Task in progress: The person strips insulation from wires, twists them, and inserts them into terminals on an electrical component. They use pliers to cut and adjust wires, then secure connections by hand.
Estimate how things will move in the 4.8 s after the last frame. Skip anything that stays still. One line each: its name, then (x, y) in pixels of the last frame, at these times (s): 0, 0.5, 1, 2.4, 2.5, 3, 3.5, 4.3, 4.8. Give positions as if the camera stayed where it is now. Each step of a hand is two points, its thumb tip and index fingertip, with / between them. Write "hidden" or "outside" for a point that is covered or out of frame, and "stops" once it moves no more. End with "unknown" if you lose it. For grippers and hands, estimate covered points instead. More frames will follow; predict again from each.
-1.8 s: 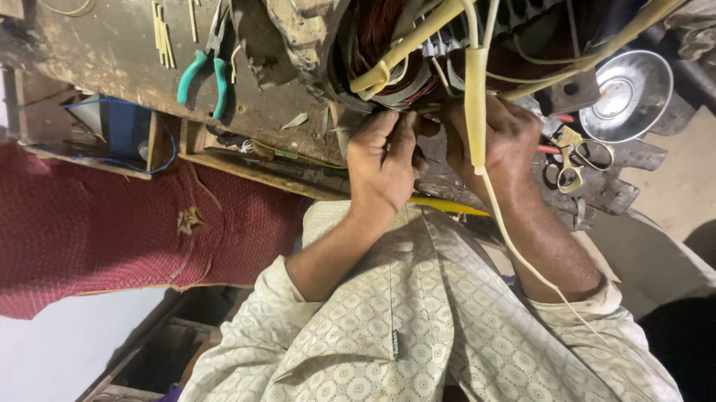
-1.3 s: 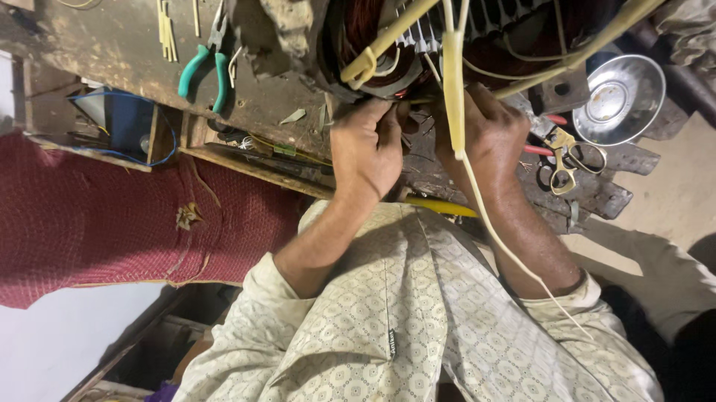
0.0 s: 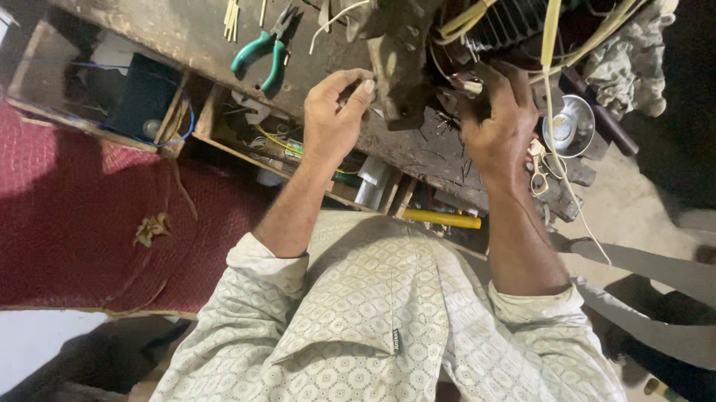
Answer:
long white lead wire with yellow sleeve: (548, 100) (548, 100) (548, 100) (532, 114) (514, 114) (502, 99) (504, 146) (479, 93) (538, 99)
white lead wire with yellow sleeve: (341, 13) (350, 3) (362, 18) (342, 19) stops
left hand: (371, 82)/(371, 74) (324, 7)/outside (337, 22)/(341, 14) (545, 92)/(557, 93) (535, 89)/(544, 94) (475, 190)/(484, 199) (473, 192)/(478, 192) (377, 183)/(376, 171) (379, 157)/(375, 147)
right hand: (461, 94)/(477, 64) (438, 71)/(458, 39) (446, 68)/(456, 49) (575, 158)/(574, 138) (551, 178)/(562, 163) (502, 194)/(497, 161) (555, 158)/(536, 134) (501, 97)/(517, 65) (447, 135)/(443, 134)

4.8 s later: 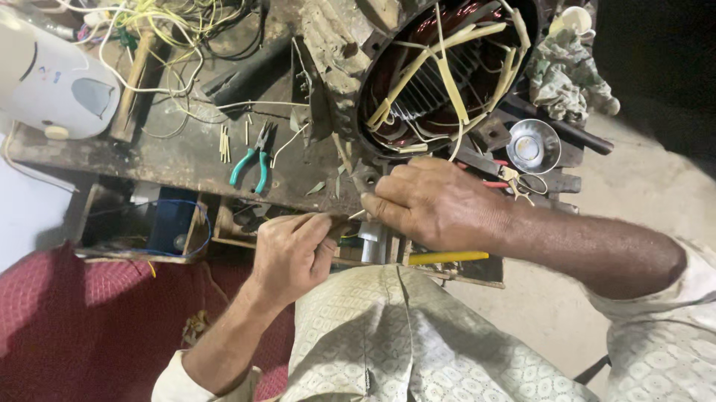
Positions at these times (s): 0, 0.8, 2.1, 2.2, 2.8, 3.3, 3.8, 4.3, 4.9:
long white lead wire with yellow sleeve: (453, 156) (484, 111) (476, 174) (479, 168) (540, 143) (479, 174) (446, 166) (459, 166) (449, 166)
left hand: (337, 236)/(331, 228) (302, 224)/(312, 216) (326, 147)/(335, 141) (334, 140)/(334, 136) (376, 169)/(370, 152) (404, 169)/(402, 129) (402, 180)/(397, 150) (366, 166)/(359, 155) (325, 133)/(299, 81)
right hand: (382, 207)/(386, 203) (439, 172)/(416, 169) (410, 177)/(406, 168) (406, 181)/(405, 166) (469, 140)/(477, 131) (422, 173)/(429, 163) (397, 173)/(398, 169) (384, 171)/(392, 166) (364, 152)/(370, 150)

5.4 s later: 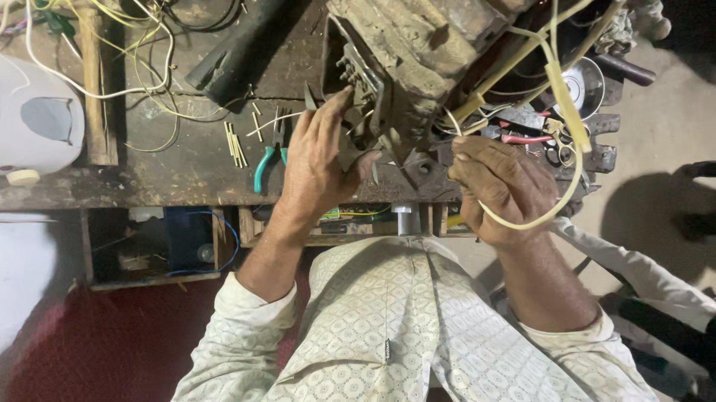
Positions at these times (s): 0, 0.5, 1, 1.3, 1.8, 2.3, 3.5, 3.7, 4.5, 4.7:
long white lead wire with yellow sleeve: (575, 184) (596, 176) (587, 178) (585, 180) (544, 187) (533, 187) (545, 166) stops
left hand: (378, 155)/(344, 90) (368, 153)/(349, 111) (353, 144)/(353, 110) (334, 134)/(354, 101) (335, 132)/(354, 116) (333, 127)/(353, 111) (344, 117)/(355, 98) (339, 128)/(359, 99) (339, 118)/(357, 92) (342, 118)/(357, 95)
right hand: (454, 165)/(465, 161) (474, 139)/(485, 133) (463, 155)/(473, 153) (470, 166)/(477, 162) (463, 178)/(477, 170) (457, 184)/(461, 170) (441, 154)/(445, 149) (446, 142)/(457, 139) (444, 180)/(470, 143) (471, 192)/(482, 159)

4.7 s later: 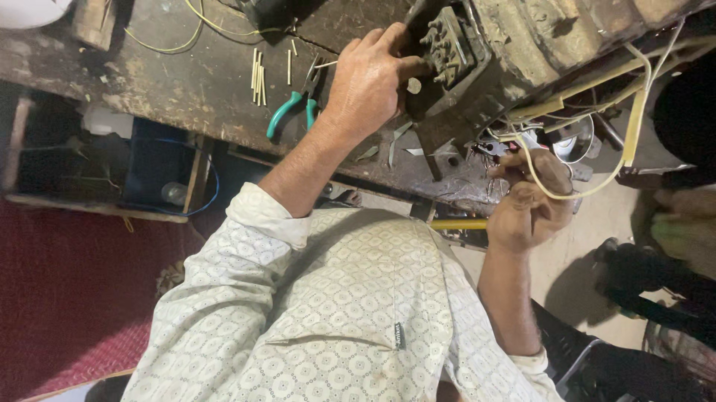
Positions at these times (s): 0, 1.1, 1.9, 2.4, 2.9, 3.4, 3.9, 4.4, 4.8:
long white lead wire with yellow sleeve: (613, 176) (575, 159) (588, 164) (571, 132) (563, 117) (570, 104) (567, 91) (590, 87) (567, 99)
left hand: (399, 84)/(425, 66) (410, 81)/(411, 45) (403, 84)/(407, 57) (366, 82)/(354, 74) (353, 74)/(346, 66) (353, 73)/(344, 61) (348, 51)/(339, 42) (387, 99)/(383, 90) (374, 48)/(368, 35)
right hand: (528, 189)/(541, 161) (504, 128)/(509, 117) (549, 169)/(545, 157) (571, 131)/(566, 123) (561, 131)/(568, 129) (590, 98)/(591, 107) (559, 87)/(568, 100) (564, 92)/(567, 97) (602, 106)/(634, 91)

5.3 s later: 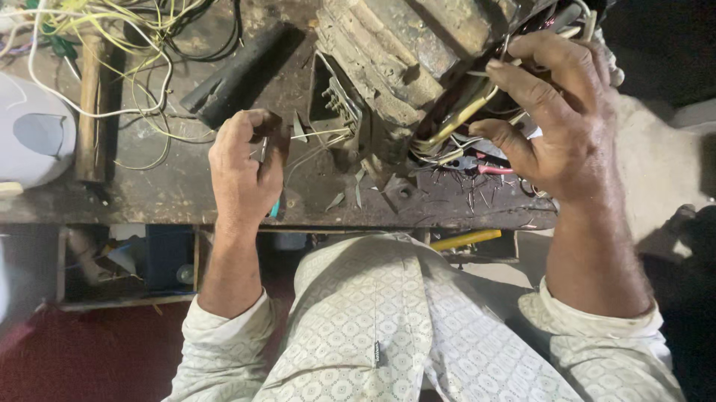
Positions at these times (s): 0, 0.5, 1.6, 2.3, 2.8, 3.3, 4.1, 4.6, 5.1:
long white lead wire with yellow sleeve: (459, 117) (455, 124) (437, 130) (465, 129) (468, 126) (511, 113) (445, 129) (468, 118) (482, 101)
white lead wire with yellow sleeve: (315, 152) (315, 152) (315, 152) hidden hidden (344, 151) (290, 184) (309, 171) (309, 171)
left hand: (279, 133)/(267, 118) (342, 172)/(327, 168) (283, 143)/(261, 143) (330, 131)/(327, 136) (313, 120)/(311, 126) (327, 188)/(327, 165) (392, 166)/(391, 150) (439, 131)/(448, 120) (446, 117)/(442, 68)
right hand: (467, 130)/(491, 72) (480, 110)/(488, 85) (498, 113)/(509, 96) (527, 110)/(535, 98) (548, 111)/(553, 97) (555, 112)/(556, 96) (489, 111)/(482, 96) (501, 108)/(495, 94) (499, 95)/(503, 69)

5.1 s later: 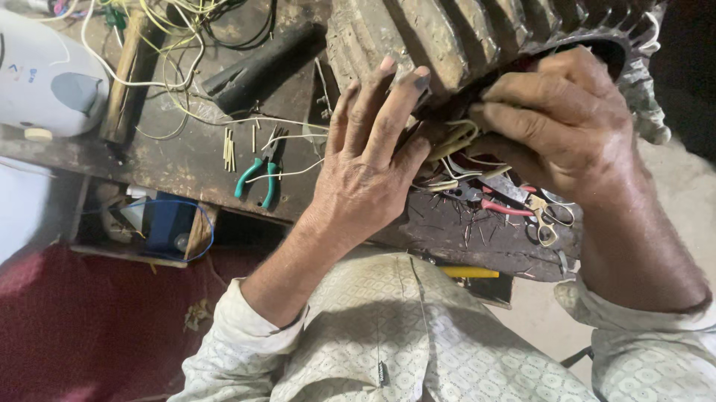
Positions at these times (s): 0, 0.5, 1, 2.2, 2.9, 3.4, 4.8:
long white lead wire with yellow sleeve: (456, 138) (463, 129) (455, 128) (477, 115) (487, 110) (491, 114) (432, 151)
left hand: (422, 147)/(423, 98) (438, 153)/(431, 129) (432, 145)/(431, 132) (446, 143)/(444, 126) (474, 138)/(456, 94) (464, 126)/(456, 97) (386, 164)/(387, 179)
right hand: (474, 136)/(475, 111) (469, 135)/(477, 105) (481, 125)/(490, 125) (484, 114)/(512, 78) (561, 173)/(559, 166) (516, 98)/(538, 70) (471, 128)/(460, 127)

